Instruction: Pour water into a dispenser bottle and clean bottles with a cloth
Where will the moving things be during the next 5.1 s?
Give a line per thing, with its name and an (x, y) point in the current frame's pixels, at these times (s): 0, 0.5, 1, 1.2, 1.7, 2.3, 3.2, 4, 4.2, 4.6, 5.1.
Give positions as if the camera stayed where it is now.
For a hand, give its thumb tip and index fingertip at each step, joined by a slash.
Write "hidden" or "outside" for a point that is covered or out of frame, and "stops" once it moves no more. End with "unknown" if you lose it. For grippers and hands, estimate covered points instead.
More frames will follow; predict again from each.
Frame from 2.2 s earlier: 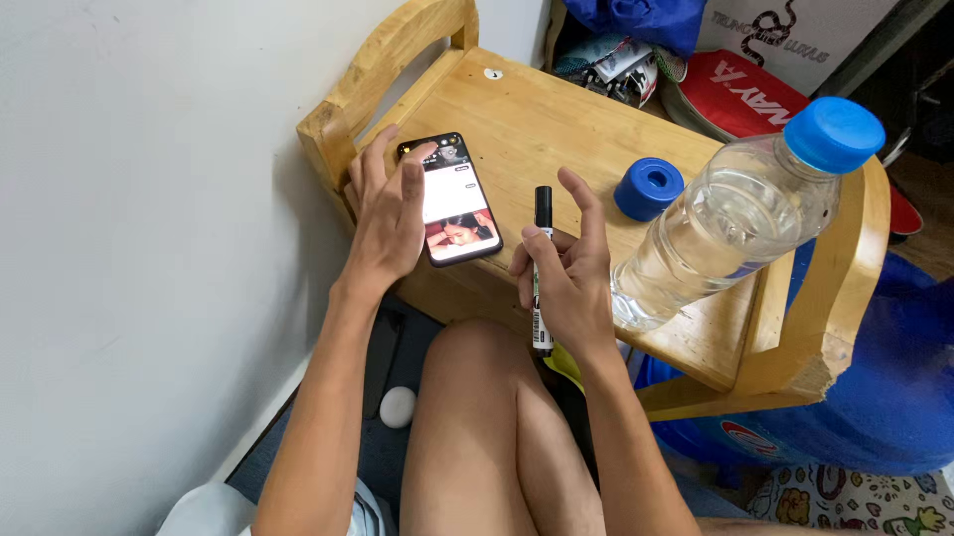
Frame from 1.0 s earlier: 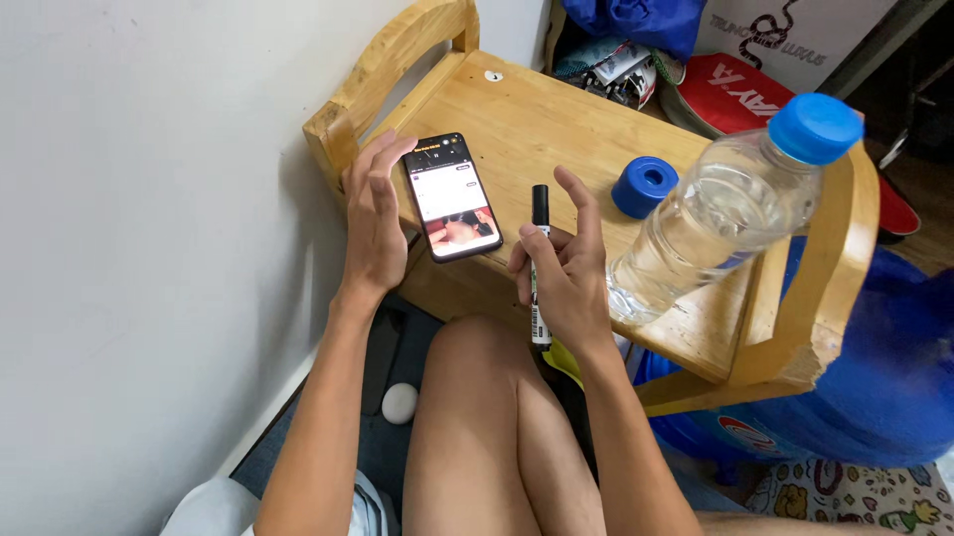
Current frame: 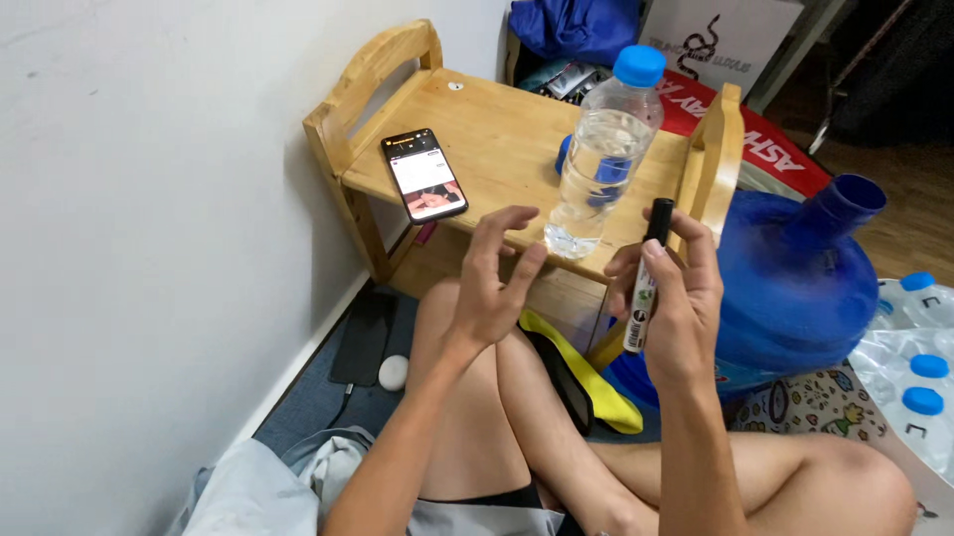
black and white marker: (647, 275) (583, 287) (609, 329) (700, 326) (693, 286) (628, 221) (610, 222) stops
clear plastic water bottle: (602, 161) (602, 161) (602, 161) (602, 161) (602, 161) (592, 166) (553, 340) (469, 350) (516, 356) (551, 375) (547, 392)
small blue bottle cap: (639, 65) (639, 65) (639, 65) (639, 65) (639, 65) (630, 74) (568, 267) (464, 276) (520, 284) (539, 316) (536, 334)
left hand: (543, 248)/(534, 211) (539, 249)/(544, 223) (605, 297)/(596, 282) (640, 319)/(616, 303) (614, 256)/(607, 300) (640, 196)/(588, 119) (591, 390)/(532, 297) (369, 350)/(365, 335) (432, 312)/(437, 287) (509, 317)/(545, 296) (536, 329)/(564, 313)
right hand: (652, 245)/(655, 211) (587, 258)/(581, 235) (627, 346)/(626, 314) (731, 341)/(710, 311) (672, 279)/(660, 266) (641, 234)/(632, 222) (512, 383)/(529, 322) (413, 414)/(429, 366) (462, 414)/(472, 372) (496, 446)/(506, 387) (501, 466)/(499, 417)

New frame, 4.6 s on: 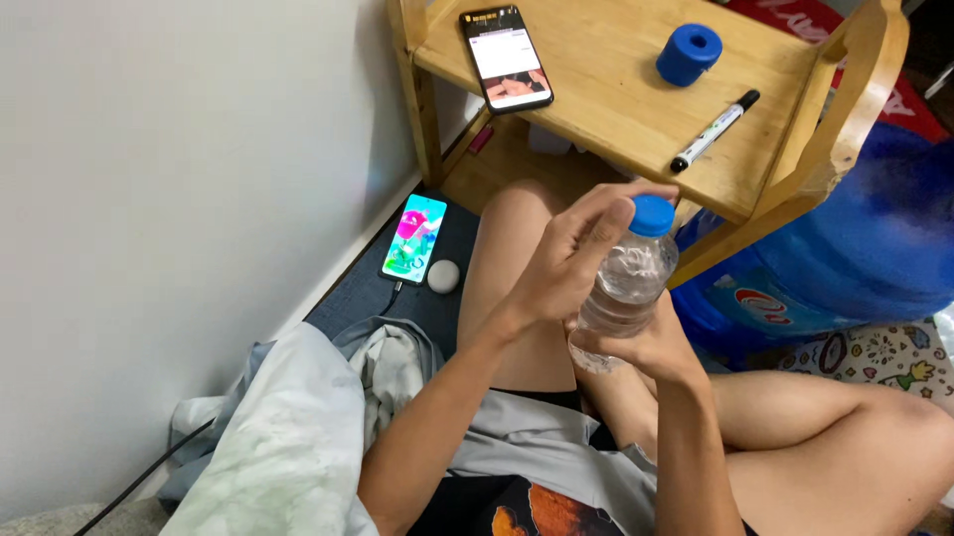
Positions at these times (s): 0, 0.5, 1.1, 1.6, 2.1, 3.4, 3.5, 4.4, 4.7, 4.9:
clear plastic water bottle: (625, 289) (622, 303) (666, 283) (834, 301) outside outside outside outside outside outside
small blue bottle cap: (650, 214) (651, 231) (739, 212) outside outside hidden hidden hidden hidden hidden
left hand: (629, 206)/(670, 189) (650, 226)/(680, 214) (763, 232)/(756, 189) outside outside (880, 232)/(892, 203) stops
right hand: (562, 349)/(577, 294) (570, 366)/(570, 321) (603, 311)/(643, 270) (783, 310)/(850, 274) outside outside outside outside outside outside

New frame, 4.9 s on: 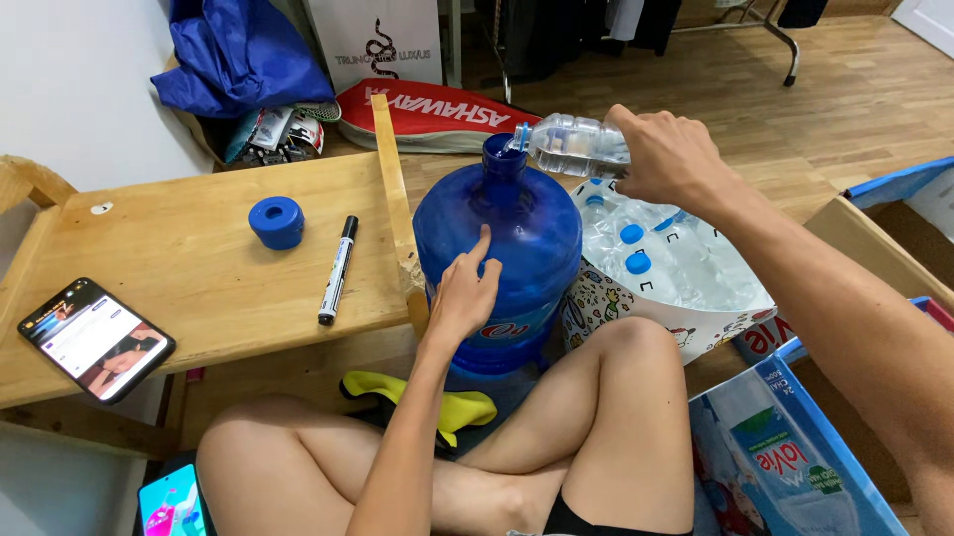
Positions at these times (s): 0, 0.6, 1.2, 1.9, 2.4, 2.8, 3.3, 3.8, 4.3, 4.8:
clear plastic water bottle: (601, 149) (604, 149) (606, 147) (607, 144) (607, 144) (605, 142) (607, 140) (608, 138) (612, 135) (615, 127)
right hand: (624, 184)/(624, 138) (625, 184)/(623, 134) (627, 182)/(624, 131) (628, 181)/(624, 130) (626, 180)/(622, 132) (632, 174)/(617, 122) (633, 173)/(621, 123) (636, 169)/(620, 122) (636, 165)/(621, 120) (636, 161)/(622, 111)

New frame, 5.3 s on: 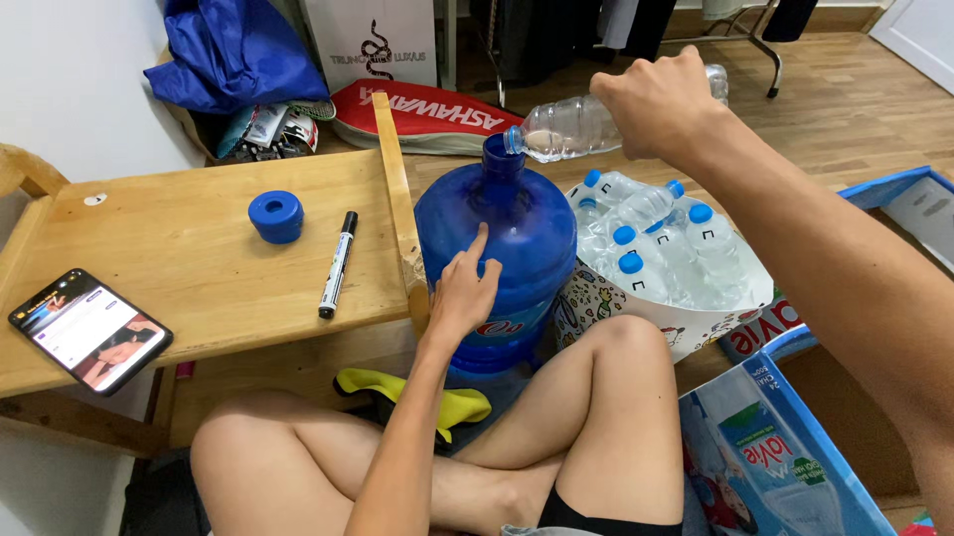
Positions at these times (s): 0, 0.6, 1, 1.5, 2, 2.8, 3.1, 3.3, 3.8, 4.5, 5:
clear plastic water bottle: (616, 115) (609, 93) (603, 82) (604, 82) (605, 84) (552, 255) (520, 336) (516, 360) (514, 377) (484, 439) (465, 428)
small blue bottle cap: hidden hidden hidden hidden hidden (492, 272) (458, 275) (487, 296) (473, 327) (419, 369) (386, 361)
left hand: (490, 259)/(484, 224) (489, 258)/(483, 223) (488, 259)/(483, 223) (490, 258)/(483, 223) (489, 260)/(484, 223) (480, 269)/(480, 230) (451, 292)/(443, 252) (481, 309)/(473, 270) (471, 338)/(466, 307) (419, 373)/(425, 336) (389, 363)/(410, 337)
right hand: (641, 138)/(619, 103) (614, 84)/(598, 83) (605, 82)/(579, 77) (604, 77)/(578, 77) (602, 80)/(580, 76) (534, 307)/(539, 250) (491, 401)/(499, 330) (491, 414)/(494, 352) (505, 424)/(513, 360) (486, 515)/(458, 461) (462, 494)/(437, 434)

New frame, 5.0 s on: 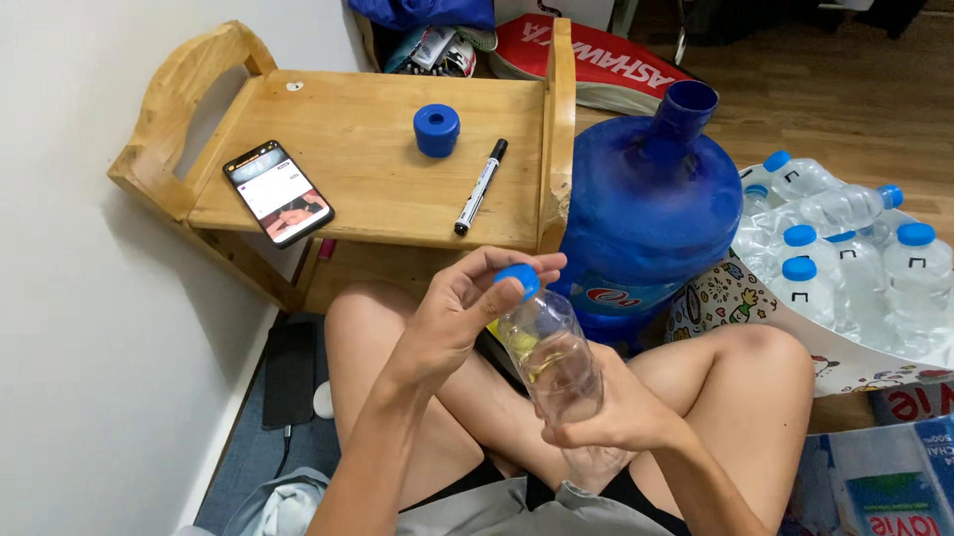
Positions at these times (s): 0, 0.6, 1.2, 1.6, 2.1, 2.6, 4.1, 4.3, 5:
clear plastic water bottle: (562, 375) (568, 348) (551, 316) (549, 341) (569, 385) (601, 378) outside outside outside
small blue bottle cap: (516, 281) (521, 278) (483, 268) (507, 268) (534, 276) (543, 270) outside outside outside
left hand: (521, 283)/(542, 268) (530, 279)/(541, 260) (503, 257)/(482, 270) (511, 265)/(529, 249) (521, 273)/(560, 269) (528, 270)/(570, 253) outside outside (915, 377)/(914, 347)
right hand: (543, 433)/(533, 371) (548, 396)/(564, 355) (549, 332)/(581, 294) (522, 386)/(543, 348) (600, 444)/(530, 402) (634, 431)/(555, 373) outside outside outside

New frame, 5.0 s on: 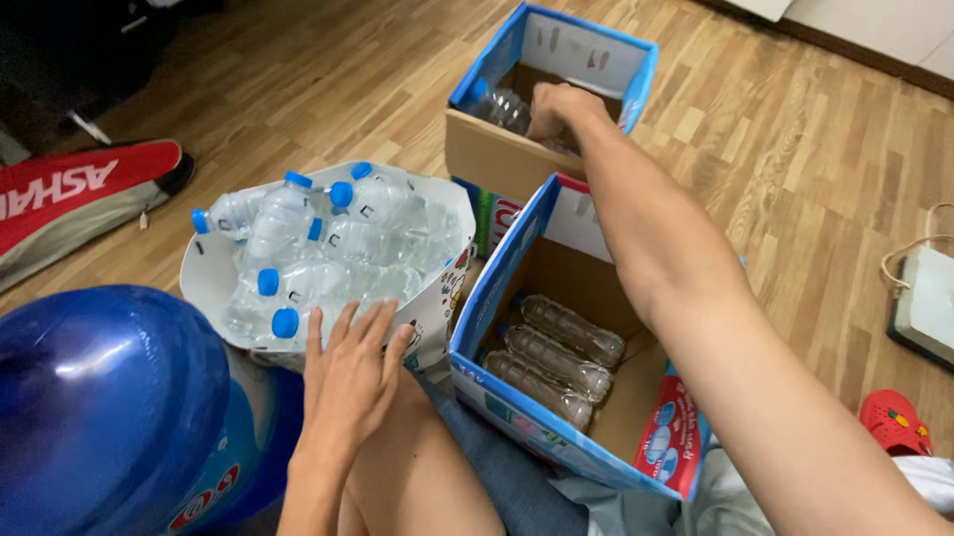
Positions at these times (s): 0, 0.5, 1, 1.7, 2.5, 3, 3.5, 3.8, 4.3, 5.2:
clear water bottle with black mark: (380, 216) (380, 216) (380, 216) (380, 216) (392, 201) (58, 320) outside outside outside outside
left hand: (408, 335)/(395, 301) (415, 330)/(400, 311) (416, 333)/(398, 311) (416, 346)/(398, 317) (240, 445)/(234, 398) outside unknown
right hand: (532, 141)/(540, 122) (528, 143)/(550, 141) (543, 154)/(528, 150) (425, 69)/(422, 56) (387, 223)/(373, 164) (60, 357)/(9, 241) unknown

